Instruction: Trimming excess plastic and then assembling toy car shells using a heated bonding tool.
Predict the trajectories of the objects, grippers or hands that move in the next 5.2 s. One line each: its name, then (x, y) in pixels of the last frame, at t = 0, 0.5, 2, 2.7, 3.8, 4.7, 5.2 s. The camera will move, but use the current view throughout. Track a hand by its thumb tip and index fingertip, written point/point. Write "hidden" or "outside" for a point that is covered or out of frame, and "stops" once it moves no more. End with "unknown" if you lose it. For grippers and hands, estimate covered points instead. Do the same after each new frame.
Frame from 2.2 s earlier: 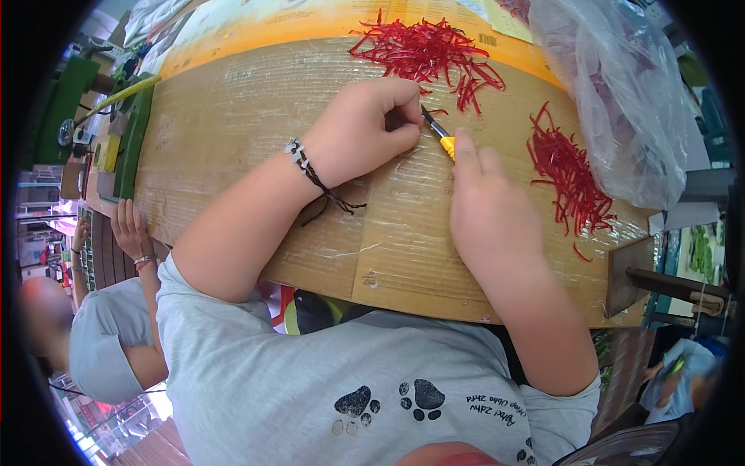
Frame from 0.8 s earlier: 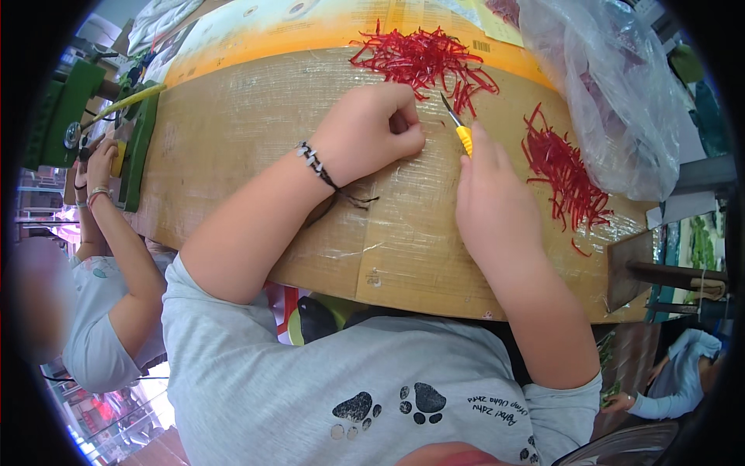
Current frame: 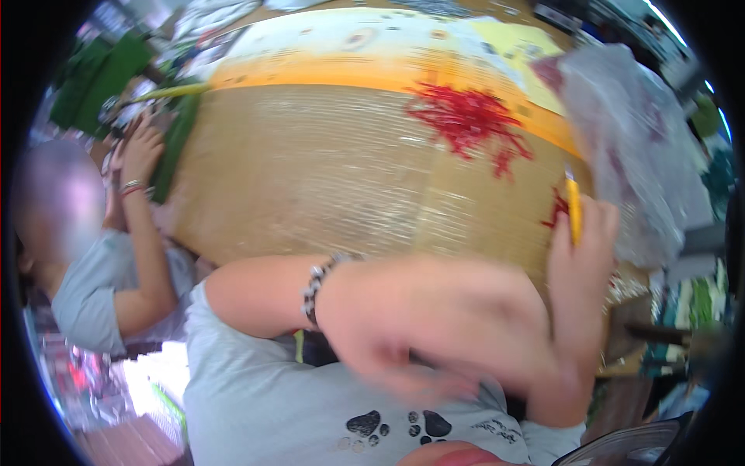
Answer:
yellow utility knife: (574, 207) (535, 212) (485, 130) (517, 140) (471, 159) (504, 153) (465, 159)
red plastic sprue piece: hidden hidden (463, 152) (471, 151) (437, 113) (442, 110) (443, 111)
left hand: (461, 381)/(528, 369) (338, 449)/(495, 462) (449, 153)/(455, 150) (458, 139)/(463, 134) (427, 108)/(436, 111) stops
right hand: (566, 219)/(575, 201) (535, 226)/(539, 206) (475, 148)/(482, 141) (480, 157)/(487, 153) (476, 182)/(480, 157) (497, 183)/(517, 157) (464, 192)/(482, 151)

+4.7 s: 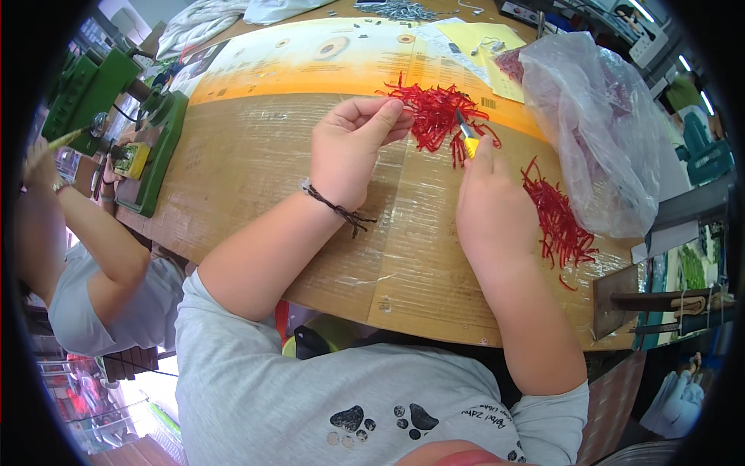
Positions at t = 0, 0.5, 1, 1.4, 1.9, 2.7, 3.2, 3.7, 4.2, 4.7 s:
yellow utility knife: (471, 144) (434, 152) (484, 136) (435, 149) (435, 141) (494, 138) (493, 138) (508, 151) (464, 163) (465, 151)
red plastic sprue piece: (410, 108) (411, 110) (400, 102) (407, 104) (401, 103) (451, 134) (453, 145) hidden hidden hidden
left hand: (396, 105)/(398, 107) (398, 108)/(402, 108) (386, 101)/(395, 102) (391, 105)/(399, 101) (391, 103)/(409, 101) (414, 122)/(425, 118) (427, 134)/(439, 128) (411, 151)/(404, 137) (395, 156)/(386, 137) (413, 133)/(405, 116)
right hand: (467, 173)/(484, 147) (435, 182)/(449, 143) (478, 163)/(494, 137) (435, 178)/(450, 137) (440, 172)/(447, 128) (455, 151)/(462, 131) (465, 149)/(467, 144) (519, 178)/(525, 170) (464, 171)/(471, 162) (460, 165)/(469, 144)

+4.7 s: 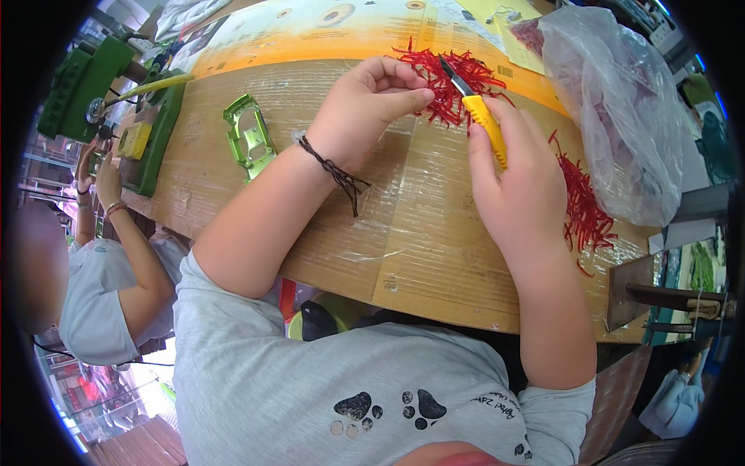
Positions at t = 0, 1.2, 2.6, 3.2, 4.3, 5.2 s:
yellow utility knife: (482, 119) (497, 112) (538, 86) (485, 123) (478, 169) (504, 150)
red plastic sprue piece: (432, 93) (464, 135) hidden (417, 80) hidden hidden
left hand: (425, 99)/(416, 81) (455, 132)/(452, 175) (413, 85)/(386, 118) (411, 75)/(384, 118) (453, 192)/(455, 185) (447, 180)/(468, 134)
right hand: (476, 133)/(486, 111) (473, 123)/(470, 130) (519, 110)/(529, 96) (490, 134)/(493, 110) (456, 182)/(470, 170) (510, 194)/(518, 149)

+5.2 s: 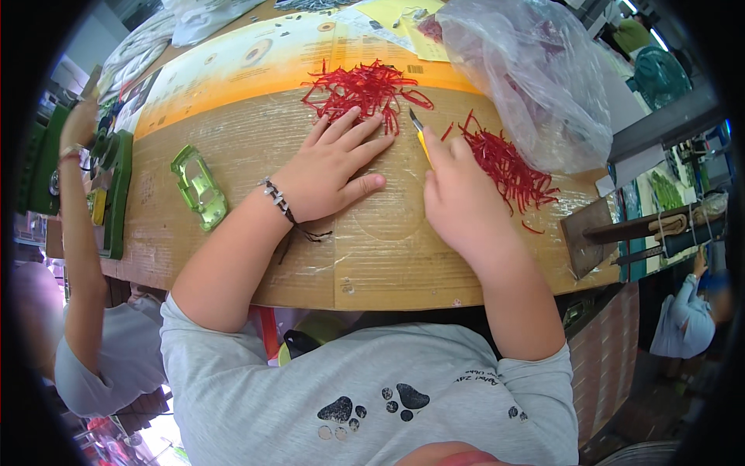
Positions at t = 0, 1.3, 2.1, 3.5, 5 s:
yellow utility knife: (424, 141) (471, 141) (437, 93) (398, 107) (343, 39)
pile of red plastic scraps: (363, 90) (363, 90) (366, 91) (356, 92) (401, 67)
left hand: (378, 182)/(389, 135) (376, 182)/(389, 135) (358, 149)/(343, 89) (347, 109)/(313, 74) (268, 97)/(290, 97)
right hand: (438, 179)/(438, 136) (465, 185)/(482, 148) (416, 119)/(430, 88) (378, 130)/(388, 90) (322, 57)/(338, 40)

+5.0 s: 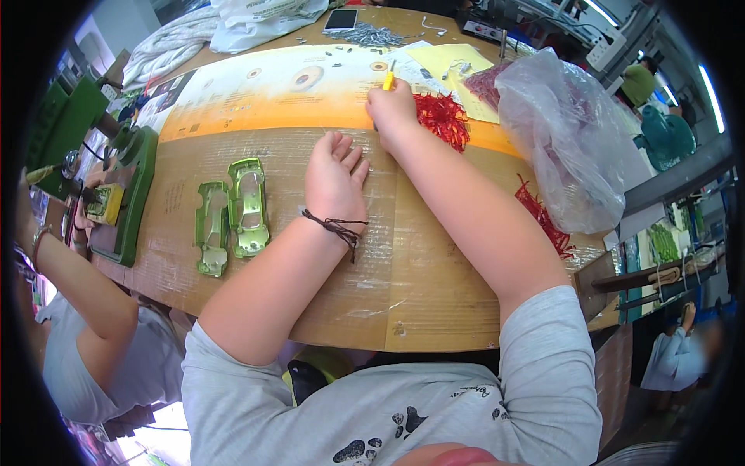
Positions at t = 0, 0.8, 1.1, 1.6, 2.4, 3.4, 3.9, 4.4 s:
yellow utility knife: (389, 82) (461, 146) (459, 111) (455, 97) (446, 102) stops
pile of red plastic scraps: (440, 119) (437, 108) (424, 108) (432, 105) stops
green toy car shell: (248, 207) (248, 207) (248, 207) (248, 207) (248, 207) (257, 192) (438, 224) (480, 316)
green toy car shell: (212, 228) (212, 228) (212, 228) (212, 228) (212, 228) (221, 198) (391, 205) (384, 217)
left hand: (326, 132)/(341, 135) (339, 132)/(356, 136) (342, 131)/(360, 136) (348, 136)/(367, 141) (367, 143)/(379, 147) (272, 220)/(243, 178) (406, 254)/(416, 214) (444, 343)/(444, 299)
right hand: (369, 97)/(383, 82) (465, 169)/(446, 158) (449, 127)/(440, 117) (439, 106)/(437, 97) (435, 226)/(438, 163) (501, 291)/(511, 246) (491, 276)/(506, 232) (504, 283)/(495, 265)

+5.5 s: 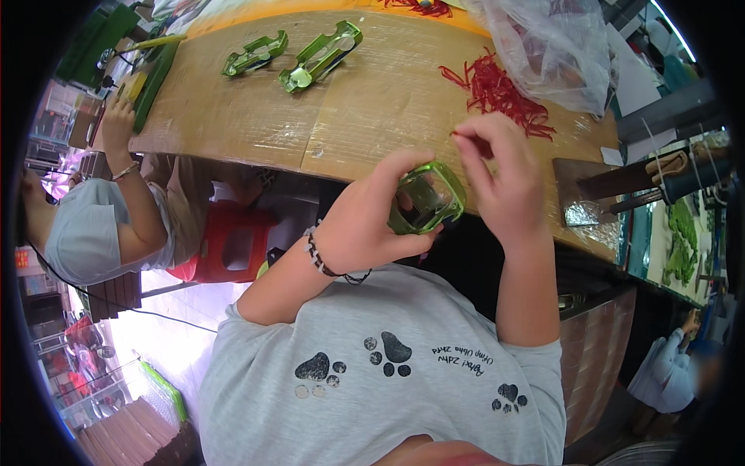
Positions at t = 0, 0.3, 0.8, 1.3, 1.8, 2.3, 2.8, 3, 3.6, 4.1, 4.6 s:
green toy car shell: (424, 198) (451, 209) (479, 221) (478, 220) (473, 237) (471, 247) (468, 245) (466, 239) (485, 271) (576, 274) (606, 262)
thin red plastic strip: (455, 134) (470, 187) (494, 204) (501, 205) (507, 206) (508, 221) (508, 233) (501, 234) hidden hidden hidden
left hand: (425, 234)/(425, 156) (429, 233)/(452, 176) (438, 244)/(477, 194) (444, 244)/(470, 190) (446, 261)/(483, 203) (456, 284)/(489, 211) (456, 290)/(489, 206) (454, 283)/(485, 201) (470, 310)/(494, 257) (566, 235)/(571, 242) (595, 225)/(594, 215)
right hand: (456, 145)/(461, 139) (475, 196)/(479, 183) (499, 213)/(504, 197) (499, 213)/(498, 198) (506, 216)/(507, 201) (514, 237)/(537, 228) (501, 242)/(520, 243) (496, 239)/(511, 235) (488, 292)/(506, 267) (584, 298)/(576, 240) (620, 285)/(600, 225)

